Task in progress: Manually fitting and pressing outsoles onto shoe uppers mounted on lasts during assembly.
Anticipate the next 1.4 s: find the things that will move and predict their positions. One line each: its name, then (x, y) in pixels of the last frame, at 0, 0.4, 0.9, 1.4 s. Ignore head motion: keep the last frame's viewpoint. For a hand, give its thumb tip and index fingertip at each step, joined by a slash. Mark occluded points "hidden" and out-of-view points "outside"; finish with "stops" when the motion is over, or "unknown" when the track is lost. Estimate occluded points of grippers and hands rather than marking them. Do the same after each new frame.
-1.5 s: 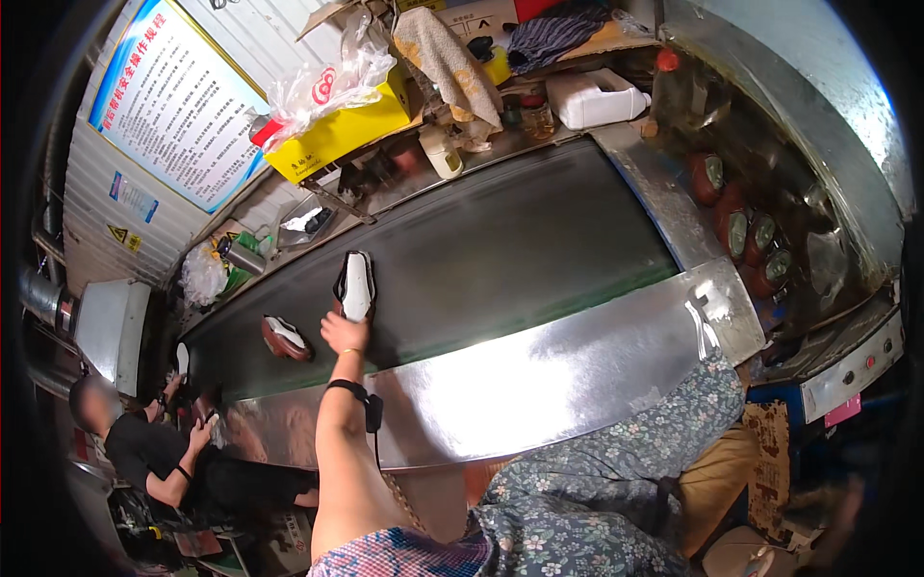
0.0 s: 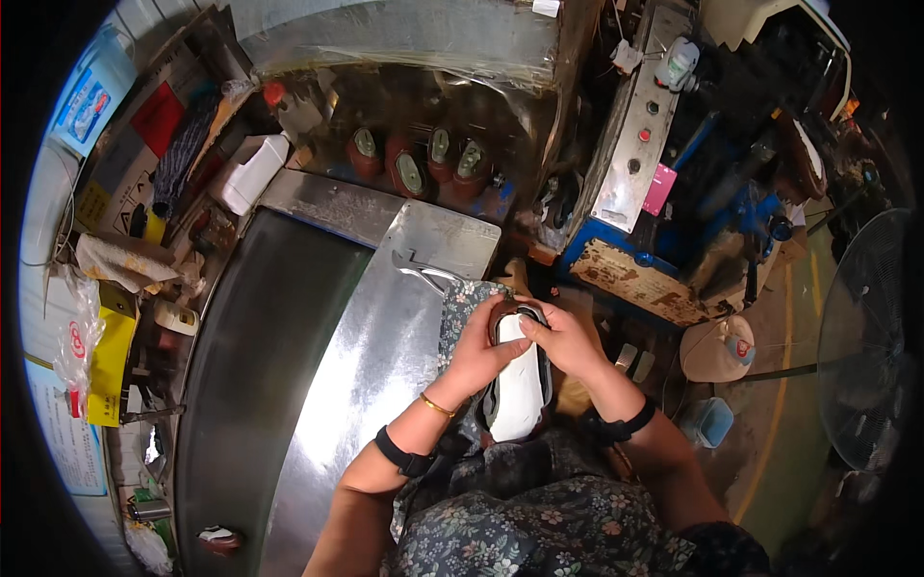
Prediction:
brown shoe upper on last with white insole: (515, 375) (506, 377) (502, 385) (498, 383)
left hand: (525, 346)/(505, 299) (514, 339)/(495, 297) (497, 352)/(482, 319) (496, 349)/(484, 318)
right hand: (518, 325)/(512, 304) (519, 358)/(517, 337) (535, 346)/(506, 363) (505, 354)/(519, 346)

